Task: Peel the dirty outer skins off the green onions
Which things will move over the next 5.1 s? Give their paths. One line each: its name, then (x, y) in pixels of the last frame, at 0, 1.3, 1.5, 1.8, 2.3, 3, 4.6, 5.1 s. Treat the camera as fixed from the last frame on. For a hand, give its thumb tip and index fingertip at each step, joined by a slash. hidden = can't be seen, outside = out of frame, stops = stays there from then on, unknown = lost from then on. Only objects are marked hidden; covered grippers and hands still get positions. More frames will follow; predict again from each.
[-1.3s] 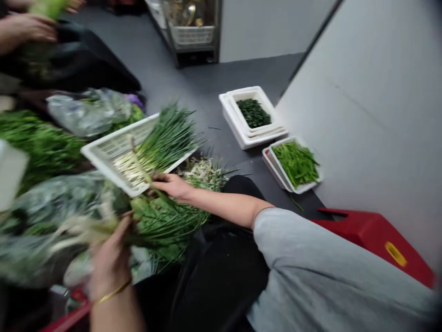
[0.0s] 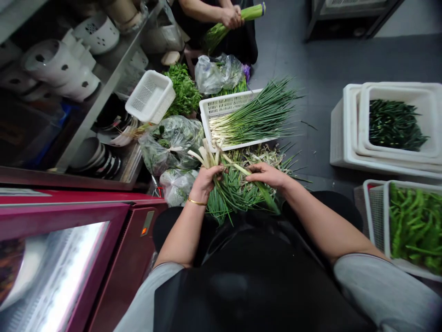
bunch of peeled green onions: (213, 170) (231, 186) (229, 186) (233, 187) (225, 184) stops
single green onion: (244, 172) (248, 178) (246, 179) (252, 183) (240, 178) (235, 179) (239, 179) hidden
left hand: (225, 168)/(223, 167) (249, 191)/(242, 187) (248, 192)/(240, 187) (249, 194)/(242, 189) (240, 187)/(241, 183) (234, 187)/(235, 184) (237, 183)/(238, 183) (231, 180)/(228, 177)
right hand: (244, 179)/(247, 181) (290, 143)/(287, 151) (268, 162)/(269, 159) (256, 179)/(258, 181) (268, 152)/(266, 153) (265, 142)/(265, 144) (257, 145)/(258, 156) (248, 158)/(252, 166)

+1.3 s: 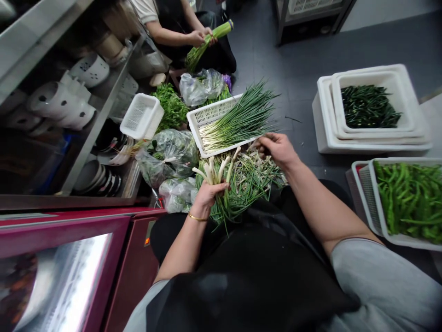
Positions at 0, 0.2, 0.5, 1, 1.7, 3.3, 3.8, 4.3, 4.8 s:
bunch of peeled green onions: (214, 183) (213, 183) (217, 184) (210, 182) (207, 183) (208, 182) (207, 180) (180, 174) (179, 168)
single green onion: (229, 173) (228, 174) (233, 177) (223, 175) (219, 176) (222, 175) hidden hidden hidden
left hand: (230, 184)/(225, 182) (230, 185)/(224, 183) (232, 187)/(226, 184) (224, 182)/(225, 179) (218, 183)/(220, 181) (220, 179)/(222, 180) (213, 177)/(212, 175) (185, 173)/(187, 176) (185, 169)/(188, 170)
right hand: (256, 136)/(258, 144) (243, 156)/(245, 154) (234, 172)/(238, 174) (243, 148)/(245, 149) (241, 139)/(242, 141) (234, 143)/(237, 153) (224, 155)/(230, 162) (251, 155)/(251, 155) (238, 165)/(240, 166)

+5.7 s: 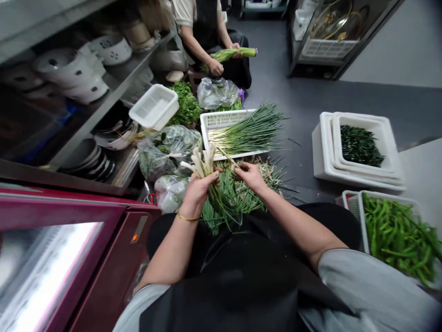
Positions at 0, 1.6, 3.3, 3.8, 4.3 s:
bunch of peeled green onions: (208, 175) (211, 173) hidden hidden (184, 166)
single green onion: (233, 162) (224, 175) hidden hidden hidden
right hand: (233, 168)/(232, 167) (227, 165)/(229, 168) (245, 191)/(245, 189) (236, 172)/(239, 173) (246, 160)/(247, 162)

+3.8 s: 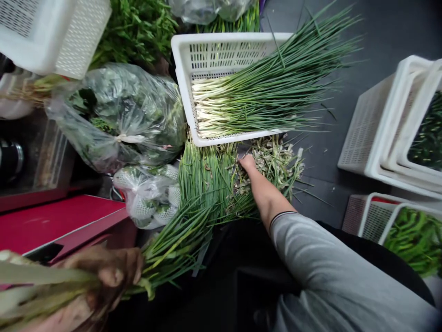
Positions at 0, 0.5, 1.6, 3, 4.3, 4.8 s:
bunch of peeled green onions: hidden (84, 306) (243, 300) (264, 280) (265, 289) (264, 287)
single green onion: hidden hidden (412, 261) (325, 292) (366, 276) (361, 256)
right hand: (237, 158)/(241, 159) (260, 156)/(261, 158) (373, 290)/(336, 246) (311, 321)/(305, 296) (327, 304)/(318, 277) (351, 258)/(353, 267)

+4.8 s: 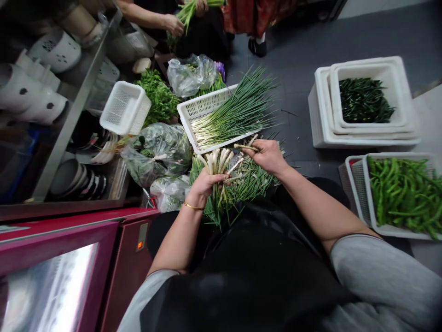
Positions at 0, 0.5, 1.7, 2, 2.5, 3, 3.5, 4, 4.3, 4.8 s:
bunch of peeled green onions: (218, 173) (216, 172) (211, 170) (212, 169) (212, 170) (221, 169) (219, 171) (218, 169) (219, 170) (204, 168)
single green onion: (249, 148) (246, 147) (226, 168) (231, 161) (265, 131) (257, 141) (258, 143) (245, 153) (242, 150) (242, 136)
left hand: (228, 177)/(226, 172) (228, 172)/(223, 168) (221, 170)/(221, 164) (225, 169)/(222, 162) (222, 175)/(226, 167) (238, 173)/(233, 155) (232, 173)/(228, 159) (231, 169)/(228, 164) (234, 171)/(231, 166) (218, 169)/(214, 159)
right hand: (244, 149)/(252, 156) (243, 153)/(241, 151) (224, 174)/(227, 170) (226, 170)/(229, 171) (246, 146)/(250, 144) (242, 157)/(241, 156) (244, 160)/(243, 161) (236, 156)/(240, 145) (234, 153)/(242, 156) (244, 140)/(243, 142)

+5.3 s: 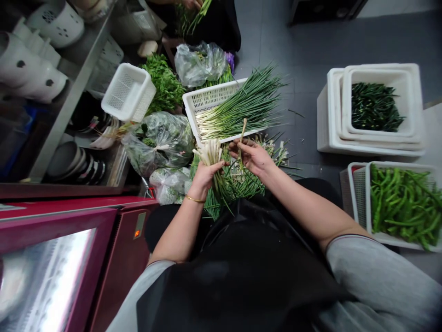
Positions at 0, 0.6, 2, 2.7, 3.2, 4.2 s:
single green onion: (242, 140) (234, 149) (233, 156) (230, 157) (231, 155) hidden
left hand: (228, 162)/(223, 159) (232, 164)/(229, 156) (231, 169)/(230, 163) (228, 170)/(226, 167) (231, 166)/(228, 155) (218, 159)/(216, 158)
right hand: (235, 143)/(237, 141) (228, 153)/(232, 154) (234, 159)/(233, 152) (272, 116)/(269, 121) (228, 152)/(232, 155) (223, 165)/(225, 166)

